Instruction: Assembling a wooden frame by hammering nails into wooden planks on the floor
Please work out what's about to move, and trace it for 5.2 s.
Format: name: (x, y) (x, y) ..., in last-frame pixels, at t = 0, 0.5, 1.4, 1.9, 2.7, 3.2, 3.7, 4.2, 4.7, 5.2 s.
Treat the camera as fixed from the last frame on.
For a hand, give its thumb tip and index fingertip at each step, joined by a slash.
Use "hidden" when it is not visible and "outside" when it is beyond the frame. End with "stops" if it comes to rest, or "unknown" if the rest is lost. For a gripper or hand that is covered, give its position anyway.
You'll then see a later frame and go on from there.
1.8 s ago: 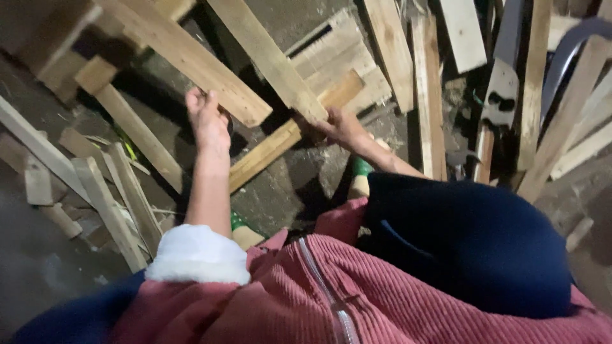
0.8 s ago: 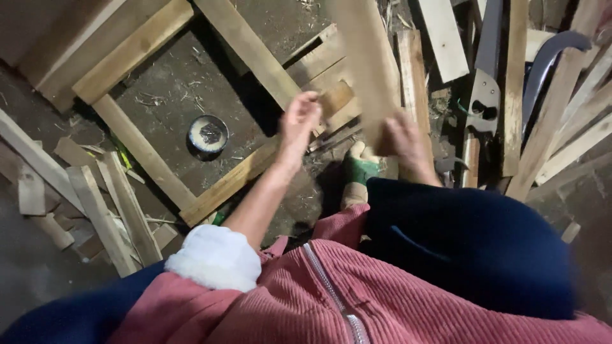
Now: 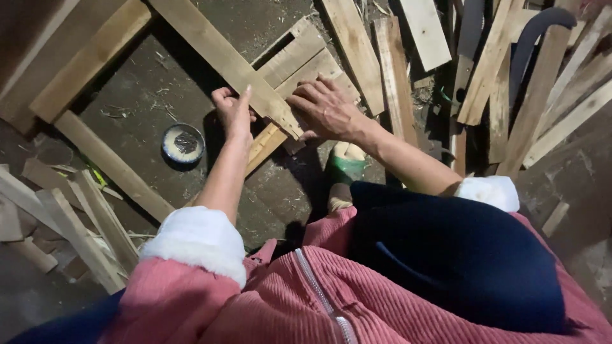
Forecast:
pale yellowish plank with nail holes: (222, 55) (224, 60) (222, 50) (222, 50) (222, 50) (222, 50) (222, 50) (233, 35) (163, 47) (332, 41)
U-shaped wooden frame: (115, 167) (115, 167) (115, 167) (114, 162) (160, 198) (132, 177) (131, 155) stops
folded brown sandpaper: hidden hidden hidden hidden hidden hidden hidden outside (398, 58) (336, 81)
left hand: (246, 88)/(230, 91) (253, 83)/(243, 90) (231, 75)/(222, 84) (158, 30)/outside (140, 19)/outside (144, 12)/outside (225, 71)/(215, 67) (265, 82)/(257, 83) (182, 95)/(179, 91) (298, 98)/(299, 93)
right hand: (302, 145)/(288, 99) (302, 141)/(289, 98) (304, 134)/(293, 100) (306, 119)/(294, 99) (306, 119)/(295, 97) (310, 123)/(303, 95) (399, 14)/(394, 14) outside (392, 74)/(395, 71) (326, 83)/(327, 83)

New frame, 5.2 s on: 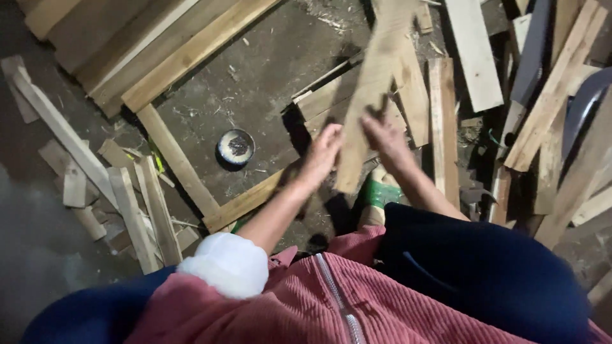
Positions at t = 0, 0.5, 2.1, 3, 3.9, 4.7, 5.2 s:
pale yellowish plank with nail holes: (375, 81) (434, 78) (434, 78) (413, 66) (339, 95) (333, 120) (335, 121)
U-shaped wooden frame: (177, 161) (181, 169) (129, 206) stops
folded brown sandpaper: (373, 117) (383, 120) (318, 137) (354, 133) (348, 120) (312, 148) (336, 98)
left hand: (335, 128)/(337, 123) (198, 158)/(166, 164) (255, 120)/(250, 116) (340, 106)/(340, 117) (329, 121)/(309, 105) (287, 157)/(307, 163) (289, 159)/(318, 179)
right hand: (364, 118)/(364, 118) (380, 131)/(379, 120) (322, 140)/(320, 138) (405, 112)/(410, 110) (364, 120)/(357, 111) (319, 152)/(312, 143) (330, 89)/(335, 89)

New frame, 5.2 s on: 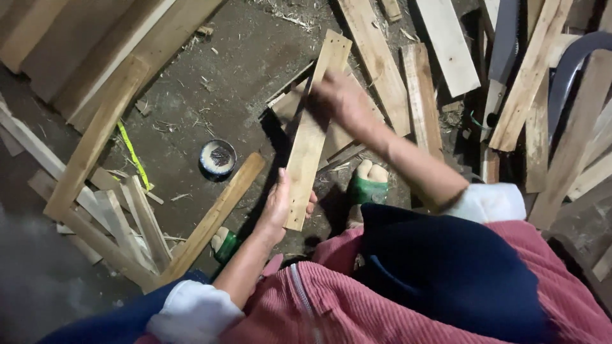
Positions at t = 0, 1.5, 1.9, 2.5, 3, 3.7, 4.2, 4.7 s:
pale yellowish plank with nail holes: (314, 129) (328, 113) (322, 113) (330, 102) (328, 96) (311, 121) (318, 128) (316, 128)
folded brown sandpaper: (317, 103) (366, 50) (323, 111) (289, 165) (289, 152) (295, 145) (290, 156) (367, 34)
left hand: (277, 169)/(309, 185) (296, 173)/(296, 155) (295, 174)/(294, 157) (292, 178)/(290, 180) (295, 169)/(287, 168) (250, 159)/(288, 160) (258, 163)/(295, 175) (254, 163)/(296, 178)
right hand: (309, 95)/(314, 95) (358, 42)/(360, 50) (319, 87)/(314, 83) (296, 155)/(291, 152) (295, 135)/(292, 128) (290, 127)/(292, 130) (300, 153)/(296, 132) (362, 35)/(362, 34)

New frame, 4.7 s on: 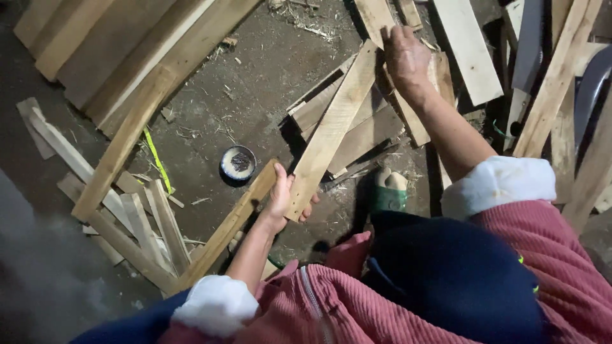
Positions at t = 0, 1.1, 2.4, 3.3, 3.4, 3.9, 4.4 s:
pale yellowish plank with nail holes: (331, 129) (332, 130) (338, 128) (337, 131) (337, 132) (336, 133) (344, 131)
folded brown sandpaper: (384, 38) (299, 177) (299, 179) (323, 141) (359, 89) (300, 175) (409, 55)
left hand: (270, 163)/(310, 179) (263, 163)/(307, 176) (275, 160)/(313, 180) (276, 162)/(312, 182) (279, 164)/(315, 183) (285, 165)/(311, 184) (297, 171)/(309, 183)
right hand: (379, 39)/(380, 38) (307, 168)/(296, 162) (312, 174)/(301, 162) (327, 131)/(320, 130) (357, 67)/(357, 87) (315, 166)/(312, 166) (408, 57)/(414, 64)

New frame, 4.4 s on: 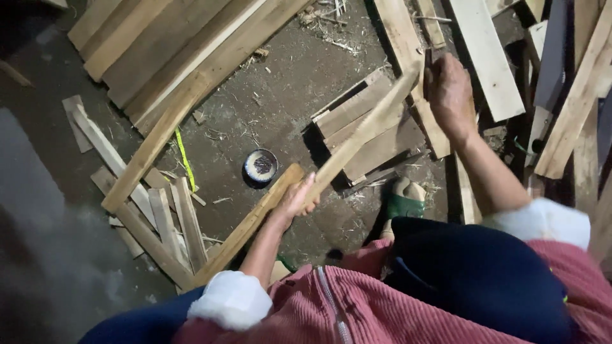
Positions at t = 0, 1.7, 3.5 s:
folded brown sandpaper: (427, 65) (420, 84) (315, 173)
left hand: (312, 174)/(322, 186) (294, 171)/(311, 176) (285, 159)/(302, 166)
right hand: (427, 67)/(433, 75) (433, 82)/(439, 91) (326, 153)/(321, 150)

